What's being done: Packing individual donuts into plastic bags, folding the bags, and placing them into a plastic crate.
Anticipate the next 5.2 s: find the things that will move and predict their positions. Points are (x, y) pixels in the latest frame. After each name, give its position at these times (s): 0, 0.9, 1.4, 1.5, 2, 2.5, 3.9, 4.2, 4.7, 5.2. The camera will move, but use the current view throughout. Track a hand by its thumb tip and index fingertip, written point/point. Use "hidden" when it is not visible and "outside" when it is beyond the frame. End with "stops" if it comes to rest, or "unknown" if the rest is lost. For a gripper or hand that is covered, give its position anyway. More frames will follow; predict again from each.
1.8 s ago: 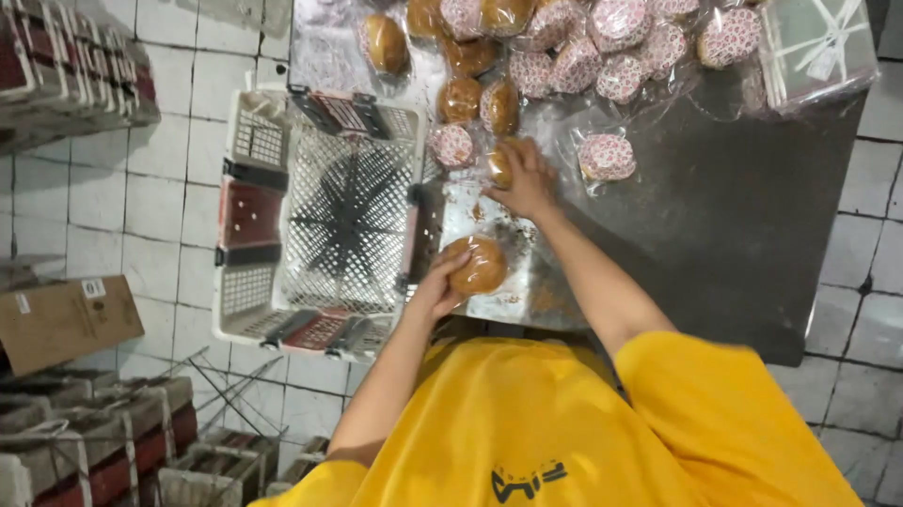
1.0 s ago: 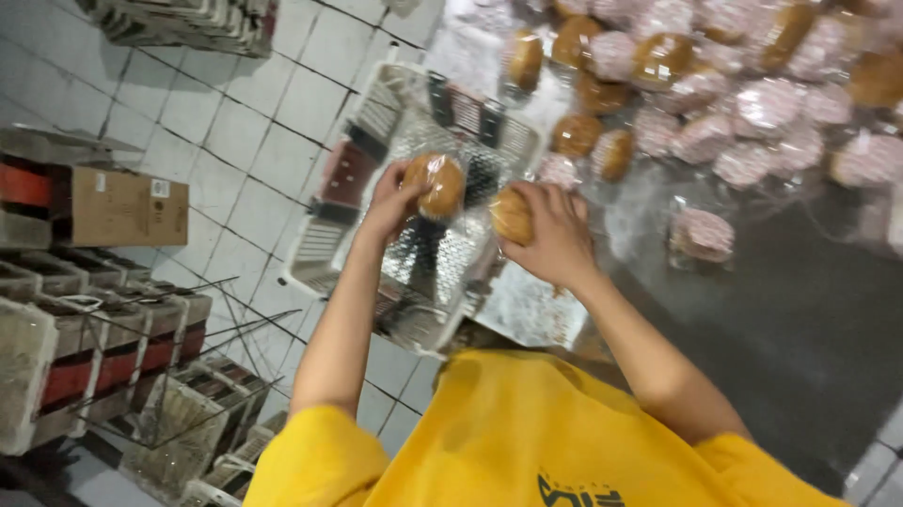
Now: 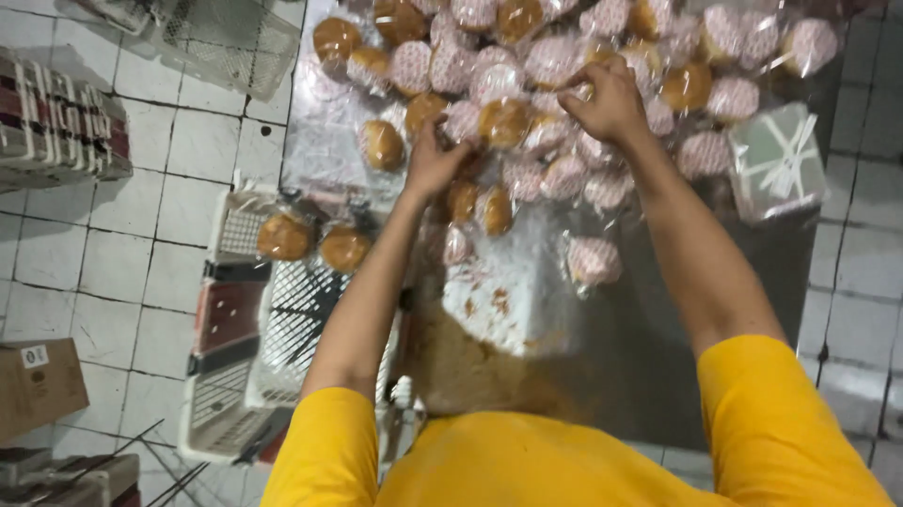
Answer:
bagged golden donut: hidden (583, 238) (605, 325) (562, 347) (484, 381) (490, 389) (509, 409) stops
bagged golden donut: hidden (543, 301) (543, 301) (543, 301) (528, 430) (550, 410) (635, 450) (612, 458) (619, 490) (646, 413)
left hand: (472, 140)/(445, 114) (586, 264)/(558, 220) (575, 342)/(554, 292) (547, 344)/(545, 318) (478, 374)/(495, 369) (479, 374)/(496, 359) (518, 407)/(495, 374) (530, 409)/(528, 365) (579, 427)/(575, 414) (605, 354)/(599, 357)
right hand: (563, 96)/(571, 84) (637, 237)/(624, 183) (622, 349)/(614, 288) (582, 358)/(571, 311) (527, 438)/(520, 386) (563, 431)/(551, 393) (651, 469)/(638, 401) (617, 477)/(627, 422) (704, 445)/(703, 444) (714, 364)/(717, 368)

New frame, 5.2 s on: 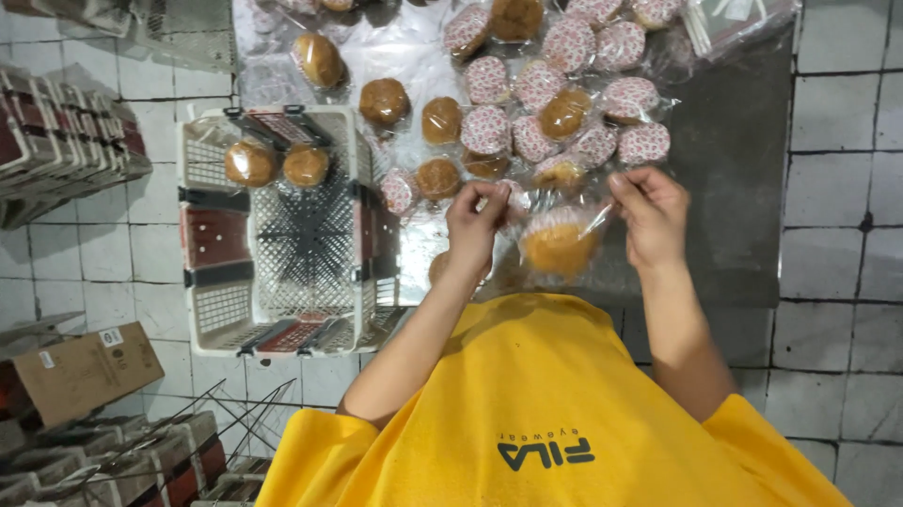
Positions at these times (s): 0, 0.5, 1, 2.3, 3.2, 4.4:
bagged golden donut: (305, 166) (305, 166) (305, 166) (305, 166) (233, 212) (244, 213)
bagged golden donut: (442, 268) (442, 268) (443, 275) (284, 162) stops
bagged golden donut: (559, 241) (563, 219) (530, 213) (307, 165) (324, 156) (324, 156)
bagged golden donut: (398, 190) (398, 190) (398, 190) (398, 190) (398, 190) (269, 203)
bagged golden donut: (437, 177) (437, 177) (437, 177) (437, 177) (425, 186) (292, 208)
left hand: (505, 187)/(503, 193) (541, 231)/(538, 221) (479, 306)/(469, 252) (305, 150)/(297, 145) (270, 231)/(256, 189) (253, 199)/(257, 207)
right hand: (615, 177)/(619, 181) (587, 221)/(593, 223) (592, 172)/(523, 174) (310, 190)/(298, 146) (395, 225)/(398, 172) (294, 245)/(280, 197)

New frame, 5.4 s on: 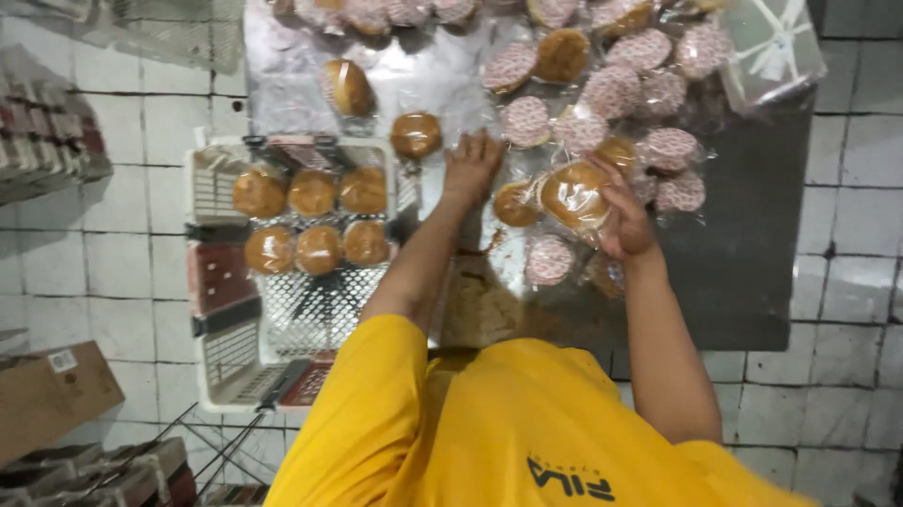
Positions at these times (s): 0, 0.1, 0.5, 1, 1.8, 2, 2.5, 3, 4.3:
bagged golden donut: (576, 196) (592, 208) (589, 193) (567, 238) (317, 307) (314, 306) (324, 309) (324, 309) (318, 295)
bagged golden donut: (516, 203) (516, 203) (516, 203) (506, 242) (247, 305) (260, 303) (279, 308) stops
bagged golden donut: (547, 259) (547, 259) (547, 259) (547, 259) (547, 259) (547, 259) (541, 253) (424, 332) (291, 355)
bagged golden donut: (607, 273) (607, 273) (607, 273) (607, 273) (607, 273) (607, 273) (606, 273) (574, 285) (367, 280)
left hand: (485, 175)/(502, 142) (493, 169)/(495, 142) (479, 185)/(480, 130) (520, 273)/(507, 216) (265, 321)/(268, 296) (295, 346)/(273, 292) (546, 288)/(569, 247) (419, 342)/(387, 278) (316, 314)/(322, 300)
right hand: (604, 187)/(593, 156) (618, 203)/(613, 172) (603, 188)/(606, 174) (598, 237)/(579, 216) (313, 311)/(323, 283) (319, 311)/(328, 275) (591, 300)/(609, 250) (581, 301)/(559, 271) (360, 293)/(348, 278)

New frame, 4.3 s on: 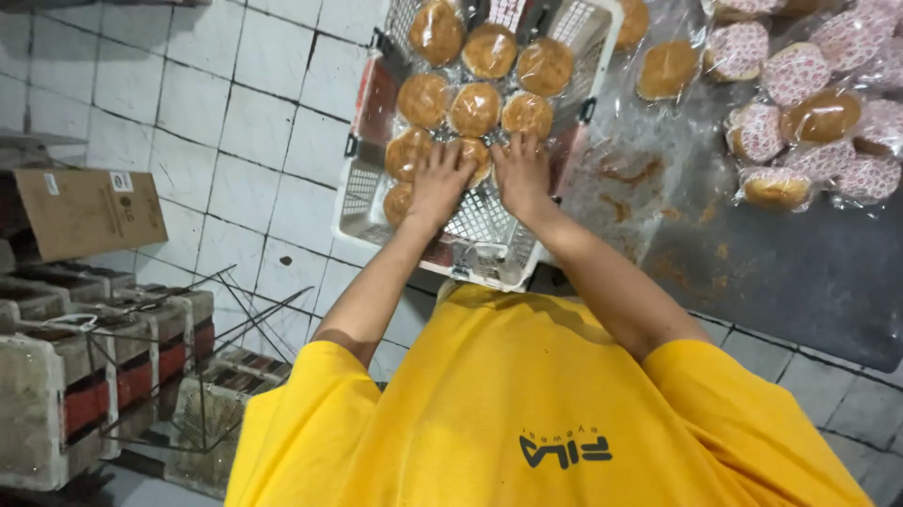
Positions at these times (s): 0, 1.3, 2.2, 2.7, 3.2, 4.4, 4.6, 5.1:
bagged golden donut: (473, 159) (493, 177) stops
bagged golden donut: (519, 162) (546, 161) stops
bagged golden donut: (755, 131) (802, 141) (444, 214) (480, 223) (495, 236) stops
bagged golden donut: (776, 187) (733, 256) (495, 233) (524, 220) (551, 226) stops
bagged golden donut: hidden hidden (768, 128) (768, 128) (768, 128) (693, 176) (504, 107) (428, 54)
bagged golden donut: hidden (826, 154) (826, 154) (826, 154) (826, 144) (807, 135) (608, 61) (485, 55)
left hand: (463, 179)/(474, 166) (854, 170)/(864, 118) (474, 225)/(449, 180) (501, 237)/(466, 201) (709, 205)/(725, 173) (741, 149)/(693, 124) (552, 118)/(484, 73) (469, 66)/(436, 21)
right hand: (507, 174)/(500, 155) (725, 269)/(764, 236) (505, 267)/(482, 213) (524, 226)/(511, 206) (784, 166)/(817, 121) (827, 143)/(812, 100) (601, 98)/(623, 23) (532, 76)/(548, 30)

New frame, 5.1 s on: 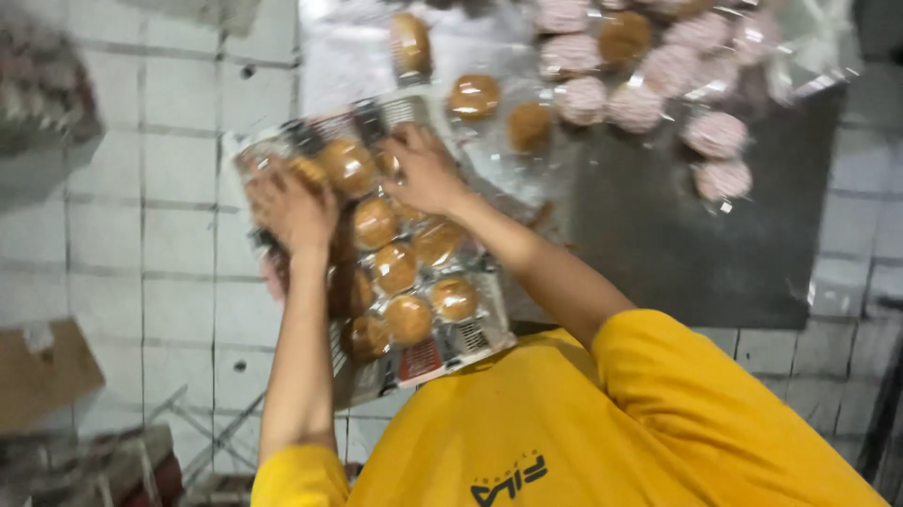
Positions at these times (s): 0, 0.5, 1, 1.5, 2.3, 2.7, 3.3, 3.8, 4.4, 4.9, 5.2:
bagged golden donut: (715, 134) (715, 134) (732, 152) (702, 202) (314, 238) (325, 249) stops
bagged golden donut: (722, 179) (721, 175) (747, 211) (763, 201) (389, 139) (397, 153) (404, 149) stops
bagged golden donut: hidden hidden hidden hidden hidden hidden (684, 92) (674, 107) (663, 163) (635, 176) (624, 202)
bagged golden donut: hidden hidden hidden hidden hidden hidden (716, 75) (728, 77) (704, 153) (722, 145) (722, 145)
golden donut in patterned liner: hidden hidden hidden hidden hidden hidden (687, 62) (687, 62) (687, 62) (687, 62) (666, 63)
left hand: (332, 186)/(287, 159) (650, 186)/(673, 141) (725, 167)/(718, 137) (702, 227)/(711, 189) (364, 228)/(299, 210) (356, 249)/(301, 228) (614, 145)/(616, 97) (682, 139)/(658, 92) (678, 140)/(633, 150) (651, 179)/(631, 169) (635, 197)/(620, 187)
right hand: (391, 182)/(394, 141) (712, 192)/(750, 154) (762, 210)/(774, 203) (739, 210)/(775, 182) (381, 177)/(371, 127) (387, 184)/(385, 132) (698, 102)/(723, 56) (723, 103)/(741, 47) (719, 162)/(720, 153) (693, 115)/(703, 95) (665, 82)/(689, 24)

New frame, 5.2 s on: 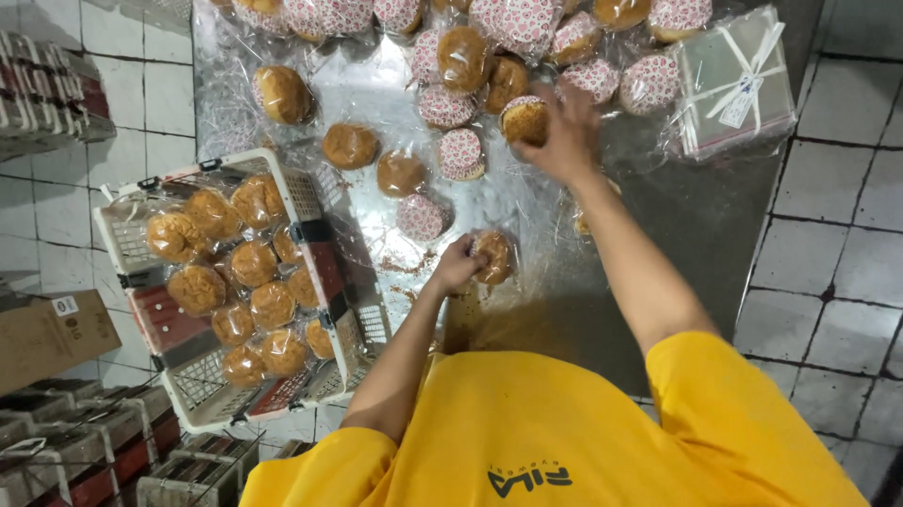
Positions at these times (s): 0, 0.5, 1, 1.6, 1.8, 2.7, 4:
golden donut in patterned liner: (526, 121) (537, 179) (674, 290) (610, 275) (554, 300) (434, 366) (380, 424)
clear plastic bag: hidden hidden (611, 134) (459, 298) (407, 322) (388, 350) (361, 402)
left hand: (488, 258)/(484, 244) (501, 195)/(487, 182) (626, 147)/(617, 147) (435, 268)/(449, 254) (353, 306)/(373, 290) (353, 335)/(360, 325) (355, 370)/(359, 370)
right hand: (516, 145)/(540, 85) (528, 184)/(546, 156) (705, 283)/(678, 272) (656, 271)/(611, 246) (588, 312)/(547, 268) (456, 370)/(416, 352) (362, 465)/(352, 404)

